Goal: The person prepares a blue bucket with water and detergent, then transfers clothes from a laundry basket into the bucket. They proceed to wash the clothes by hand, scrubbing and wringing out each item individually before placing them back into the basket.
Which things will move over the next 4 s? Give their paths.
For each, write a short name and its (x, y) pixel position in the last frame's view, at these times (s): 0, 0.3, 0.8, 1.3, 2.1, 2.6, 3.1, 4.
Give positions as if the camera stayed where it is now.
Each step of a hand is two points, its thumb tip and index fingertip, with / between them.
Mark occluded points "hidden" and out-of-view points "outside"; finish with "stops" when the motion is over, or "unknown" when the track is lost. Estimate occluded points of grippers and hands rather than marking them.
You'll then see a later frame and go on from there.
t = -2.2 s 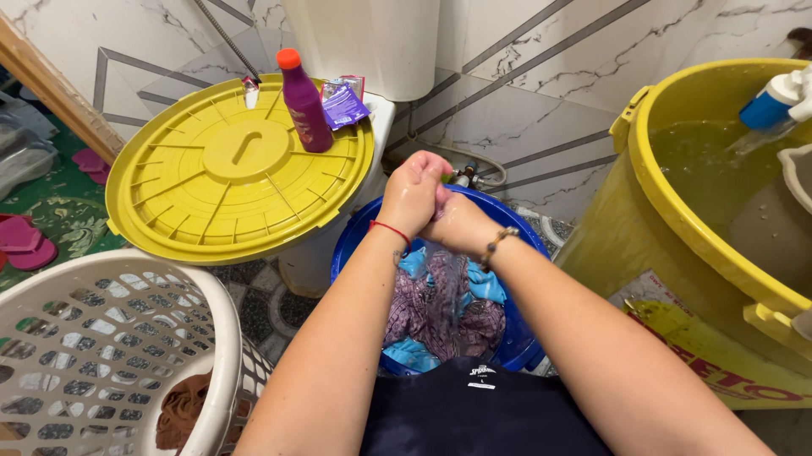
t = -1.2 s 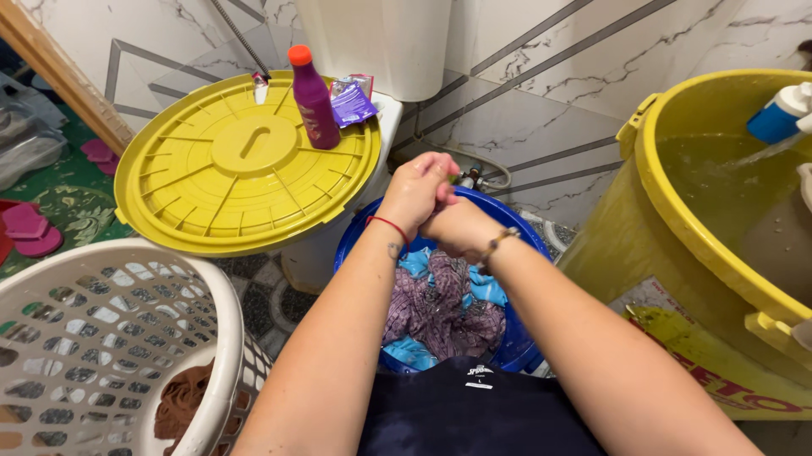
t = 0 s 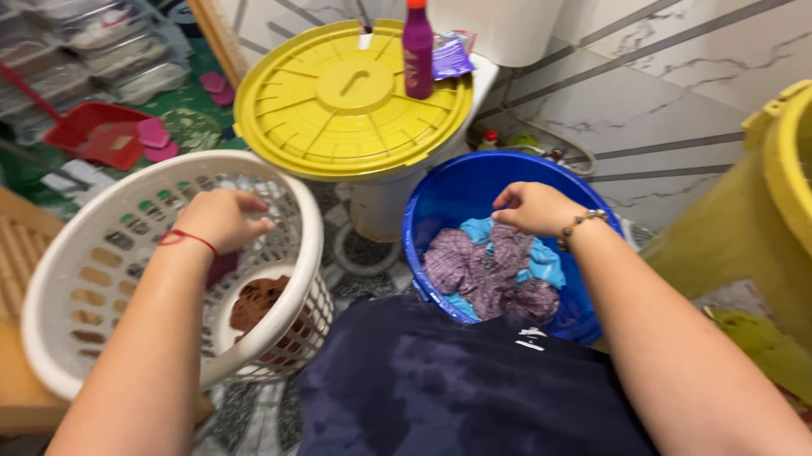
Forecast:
small pink-purple cloth: (223, 266) (259, 304) stops
purple patterned garment: (488, 272) (488, 272) (495, 271) (505, 283) (612, 151) (506, 261) (483, 282) (499, 261)
left hand: (284, 210)/(275, 202) (460, 190)/(457, 183) (467, 226)/(478, 214) (459, 236)/(467, 226) (534, 166)/(532, 157) (470, 267)/(468, 239) (457, 300)/(452, 286) (484, 231)/(478, 216)
right hand: (498, 218)/(501, 210) (499, 229)/(504, 220) (470, 294)/(463, 275) (497, 294)/(500, 282) unknown

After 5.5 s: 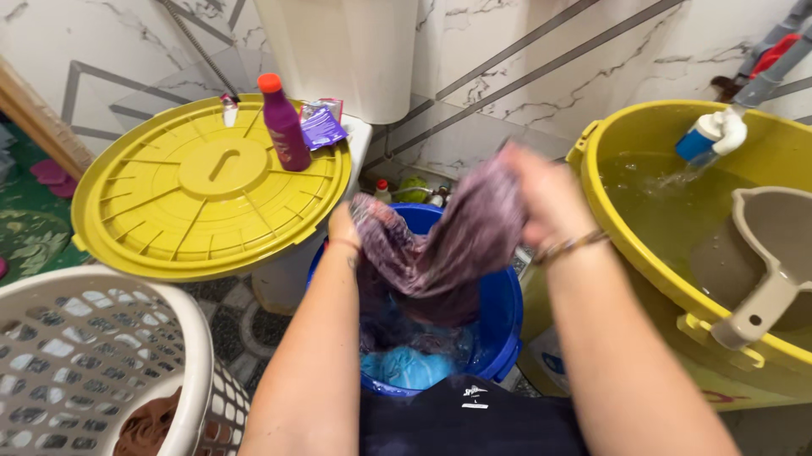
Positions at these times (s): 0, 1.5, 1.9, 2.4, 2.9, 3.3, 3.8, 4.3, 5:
purple patterned garment: (434, 253) (465, 223) (436, 241) (404, 234) (437, 217) (443, 192) (411, 207) (413, 195) (411, 249)
left hand: (372, 215)/(367, 210) (416, 266)/(381, 164) (459, 242)/(447, 165) (415, 208)/(385, 154) (458, 217)/(423, 159) (456, 210)/(417, 158) (389, 177)/(419, 189) (352, 181)/(401, 166) (417, 218)/(403, 208)
right hand: (512, 148)/(501, 158) (508, 156)/(494, 146) (453, 177)/(441, 159) (468, 190)/(460, 183) (483, 187)/(415, 201) (475, 184)/(441, 167) (432, 193)/(422, 167) (446, 208)/(428, 174) (366, 317)/(346, 299)

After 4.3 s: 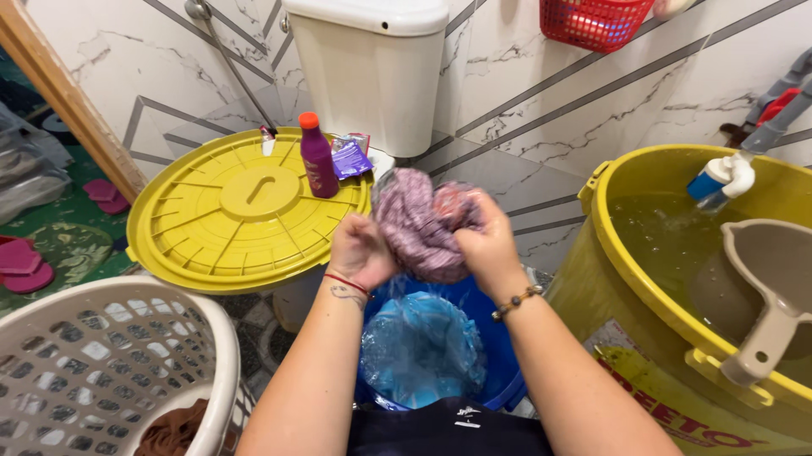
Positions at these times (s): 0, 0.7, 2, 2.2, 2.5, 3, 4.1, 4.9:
purple patterned garment: (425, 225) (422, 275) (413, 247) (407, 234) (418, 225) (430, 227) (382, 281) (429, 293)
left hand: (371, 212)/(415, 200) (429, 247)/(417, 238) (415, 219)/(376, 193) (405, 208)/(365, 187) (433, 216)/(392, 185) (395, 211)/(396, 211) (408, 234)/(421, 240) (447, 269)/(443, 255)
right hand: (454, 238)/(438, 208) (378, 336)/(360, 319) (451, 235)/(446, 243) (451, 241)/(448, 249) (482, 212)/(403, 233) (463, 203)/(448, 195) (382, 329)/(384, 323) (382, 369)/(367, 358)

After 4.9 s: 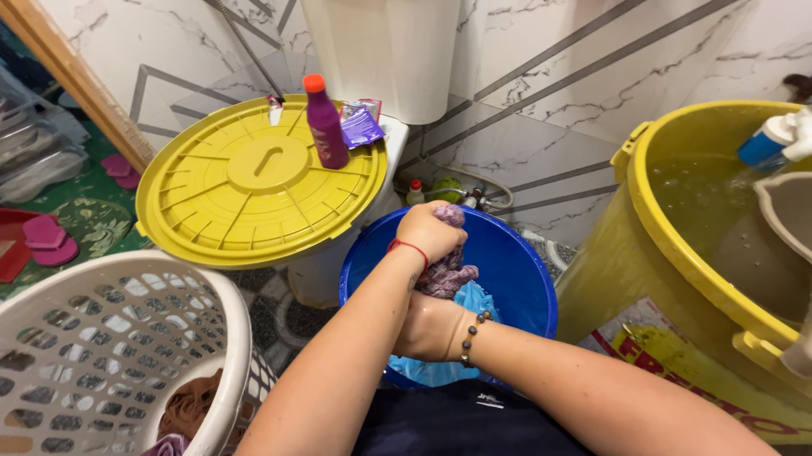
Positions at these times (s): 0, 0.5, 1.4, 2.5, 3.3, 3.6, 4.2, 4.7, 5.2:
purple patterned garment: (444, 263) (418, 258) (461, 199) (438, 272) (438, 263) (367, 244) (169, 402) stops
light blue garment with white stripes: (441, 355) (441, 355) (441, 355) (441, 355) (441, 355) (441, 355) (441, 355) (441, 355) (430, 281)
left hand: (463, 239)/(459, 224) (429, 222)/(432, 239) (430, 189)/(414, 149) (473, 226)/(474, 236) (449, 221)/(444, 218) (374, 202)/(363, 205) (213, 214)/(197, 209) (412, 276)/(412, 267) (427, 294)/(427, 258)
right hand: (396, 342)/(380, 330) (400, 330)/(386, 313) (558, 174)/(461, 163) (418, 358)/(401, 345) (395, 324)/(385, 316) (367, 309)/(350, 307) (311, 253)/(311, 251) (447, 329)/(465, 299) (424, 221)/(429, 220)

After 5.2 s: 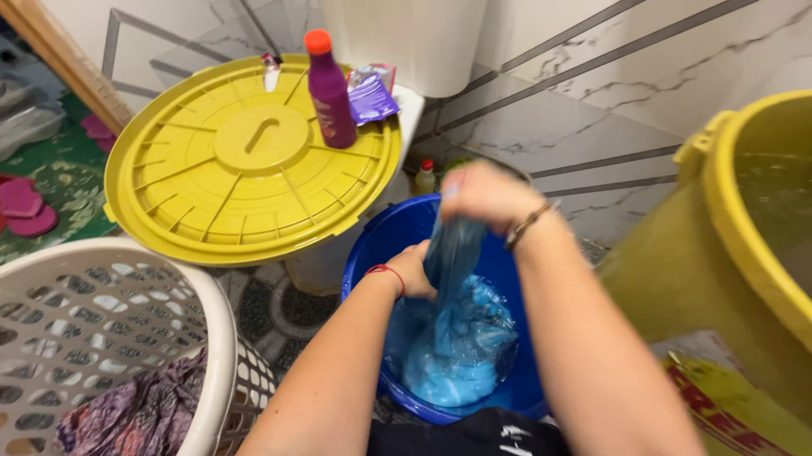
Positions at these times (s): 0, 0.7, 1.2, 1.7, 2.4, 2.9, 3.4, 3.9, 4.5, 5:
light blue garment with white stripes: (457, 310) (621, 302) (655, 347) (557, 309) (562, 247) (579, 274) (589, 223) (473, 258) hidden (565, 237)
left hand: (438, 292)/(440, 250) (517, 124)/(511, 94) (447, 149)/(496, 153) (487, 198)/(474, 189) (479, 319)/(431, 228) (467, 223)/(457, 214) (498, 54)/outside (366, 154)/(359, 133) (507, 267)/(475, 189) (377, 127)/(407, 114)
right hand: (442, 214)/(448, 212) (466, 282)/(451, 240) (474, 169)/(509, 143) (510, 203)/(519, 188) (611, 55)/(618, 39) (666, 117)/(682, 109) (442, 311)/(448, 238) (517, 208)/(515, 212) outside (597, 185)/(582, 189)

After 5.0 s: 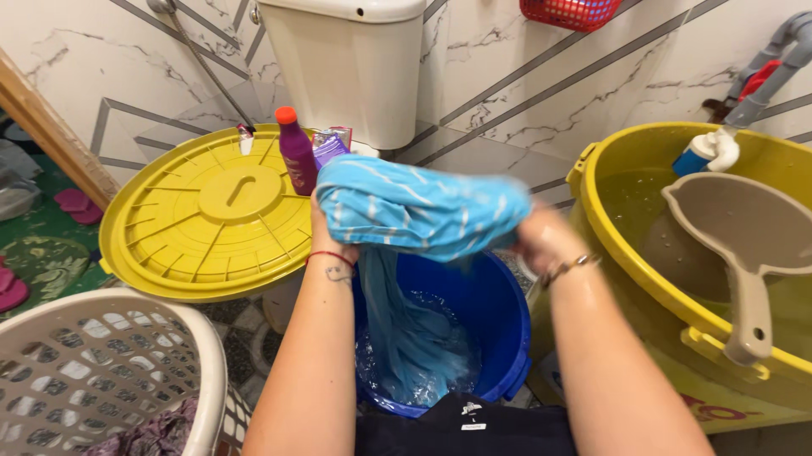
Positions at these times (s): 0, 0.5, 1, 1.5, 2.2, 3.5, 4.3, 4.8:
light blue garment with white stripes: (419, 215) (421, 207) (403, 192) (463, 229) (453, 246) (431, 205) (408, 265) (387, 224)
left hand: (331, 177)/(354, 166) (363, 136)/(400, 130) (315, 130)/(343, 113) (397, 257)/(374, 171) (449, 253)/(454, 221) (385, 199)/(407, 205) (420, 229)/(386, 207) (363, 200)/(318, 201)
right hand: (499, 206)/(493, 211) (406, 311)/(419, 246) (466, 193)/(437, 188) (499, 168)/(477, 167) (471, 202)/(462, 185) (437, 234)/(423, 204) (429, 284)/(418, 278) (438, 208)/(439, 217)

